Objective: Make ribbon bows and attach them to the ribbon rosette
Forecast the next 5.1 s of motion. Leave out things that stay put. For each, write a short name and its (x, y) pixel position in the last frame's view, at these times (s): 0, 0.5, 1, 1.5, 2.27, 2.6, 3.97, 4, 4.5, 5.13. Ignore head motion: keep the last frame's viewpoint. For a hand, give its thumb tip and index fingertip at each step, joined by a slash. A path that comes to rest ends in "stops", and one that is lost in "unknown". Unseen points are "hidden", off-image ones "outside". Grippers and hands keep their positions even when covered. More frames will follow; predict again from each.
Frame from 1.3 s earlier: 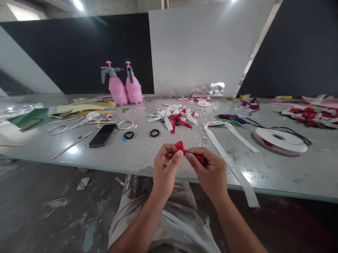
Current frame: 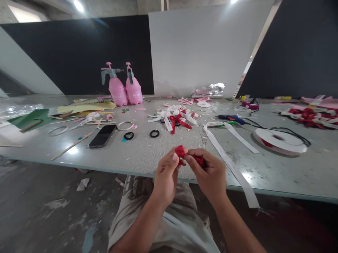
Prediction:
red ribbon bow: (183, 153) (183, 157) (178, 153) (179, 152) (178, 151) (182, 156) (180, 160) (180, 160) (181, 155) (179, 157)
left hand: (177, 155)/(184, 152) (186, 164)/(190, 147) (181, 154)/(179, 145) (180, 151)/(178, 147) (179, 153)/(179, 146) (186, 157)/(187, 152) (186, 157)/(187, 158) (186, 157)/(188, 157) (182, 156)/(186, 147) (178, 153)/(177, 147)
right hand: (187, 156)/(184, 156) (186, 158)/(185, 159) (192, 157)/(193, 147) (191, 160)/(187, 159) (186, 166)/(182, 153) (193, 156)/(190, 160) (181, 180)/(169, 157) (180, 179)/(170, 157) (184, 163)/(181, 153) (190, 161)/(189, 165)

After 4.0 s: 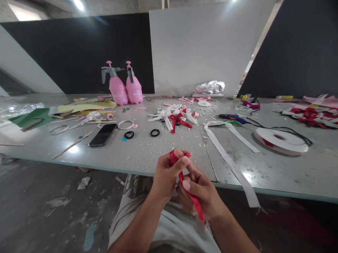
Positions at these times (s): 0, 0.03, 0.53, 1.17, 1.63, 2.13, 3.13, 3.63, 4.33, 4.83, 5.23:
red ribbon bow: (180, 159) (180, 159) (182, 154) (179, 156) (179, 157) (180, 157) (193, 156) (189, 156) (186, 153) stops
left hand: (186, 156)/(187, 157) (187, 156)/(188, 156) (182, 155)/(186, 146) (179, 152)/(178, 146) (179, 152)/(180, 149) (182, 155)/(185, 151) (189, 166)/(195, 155) (189, 167)/(182, 142) (182, 163)/(183, 141) (188, 165)/(177, 138) (183, 165)/(181, 136)
right hand: (181, 179)/(169, 156) (181, 178)/(170, 156) (185, 162)/(181, 152) (190, 160)/(189, 164) (195, 154)/(188, 162) (182, 171)/(179, 155) (197, 160)/(195, 142) (196, 162)/(191, 143) (198, 175)/(184, 140) (190, 158)/(184, 139) (197, 163)/(187, 136)

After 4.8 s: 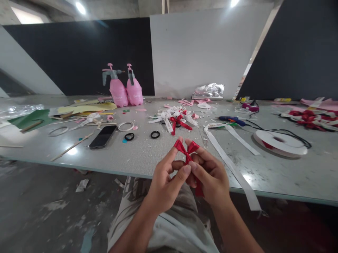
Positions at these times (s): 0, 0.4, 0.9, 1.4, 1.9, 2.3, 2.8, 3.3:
left hand: (189, 167)/(178, 140) (185, 168)/(182, 139) (185, 166)/(183, 141) (183, 167)/(182, 141) (184, 164)/(181, 142) (185, 157)/(181, 144) (181, 156)/(176, 144) (184, 157)/(181, 144)
right hand: (191, 161)/(185, 141) (199, 166)/(189, 139) (196, 172)/(185, 138) (202, 165)/(192, 137) (196, 169)/(188, 137) (197, 158)/(190, 155) (192, 170)/(185, 172) (186, 157)/(184, 157)

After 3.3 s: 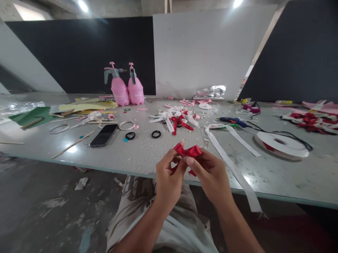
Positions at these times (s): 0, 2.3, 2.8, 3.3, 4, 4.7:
red ribbon bow: (186, 153) (187, 130) (188, 131) (186, 120) stops
blue hot glue gun: (233, 121) (233, 121) (236, 115) (237, 95) (219, 106) (214, 108)
left hand: (187, 156)/(184, 144) (188, 128)/(185, 131) (187, 127)/(184, 130) (186, 114)/(183, 118) (182, 115)/(179, 119) (182, 115)/(179, 119)
right hand: (189, 157)/(186, 157) (234, 117)/(241, 117) (231, 118)/(238, 116) (216, 110)/(226, 107) (207, 118)/(219, 117) (205, 119)/(215, 118)

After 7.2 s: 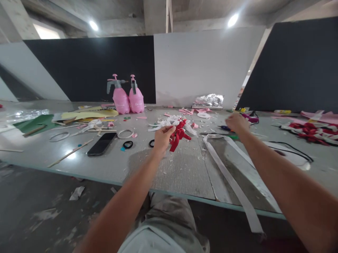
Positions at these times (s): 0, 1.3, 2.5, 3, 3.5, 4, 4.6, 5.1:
red ribbon bow: (179, 131) (154, 115) (175, 127) (176, 127) stops
black hair tie: (153, 143) (160, 139) (176, 130) stops
left hand: (176, 127)/(175, 129) (150, 111)/(151, 114) (171, 123)/(172, 124) (174, 125)/(175, 123) (176, 127)/(175, 125) (179, 130)/(178, 125) (160, 119)/(161, 122) (166, 120)/(168, 125)
right hand: (217, 118)/(219, 121) (163, 137)/(164, 138) (179, 129)/(181, 130) (179, 129)/(181, 130) (179, 130)/(180, 131) (180, 129)/(178, 127) (180, 129)/(181, 131) (180, 129)/(181, 131)

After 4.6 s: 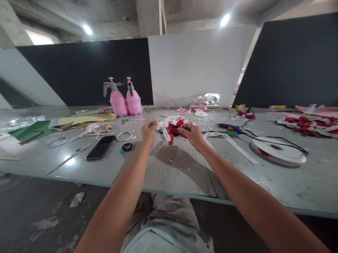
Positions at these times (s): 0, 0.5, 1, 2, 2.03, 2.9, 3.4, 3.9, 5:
red ribbon bow: (175, 129) (171, 131) (173, 131) (174, 130) (174, 130) (177, 128) (172, 122) (168, 130) (168, 130)
black hair tie: (176, 131) (175, 130) (175, 132) (175, 131) (174, 131) (183, 127) hidden hidden hidden
long white ribbon strip: (209, 144) (209, 144) (209, 144) (209, 144) (209, 144) (209, 144) (209, 144) (209, 144) (205, 172)
left hand: (158, 120)/(158, 123) (163, 120)/(165, 125) (175, 129)/(174, 132) (175, 131)/(174, 131) (176, 132)/(175, 131) (167, 126)/(167, 129) (161, 125)/(160, 132) (163, 125)/(162, 135) (183, 132)/(190, 139)
right hand: (178, 128)/(179, 130) (178, 128)/(179, 130) (176, 130)/(179, 133) (178, 129)/(178, 128) (178, 128)/(178, 128) (183, 124)/(185, 125) (180, 121)/(182, 120) (197, 117)/(199, 120) (196, 127)/(199, 129)

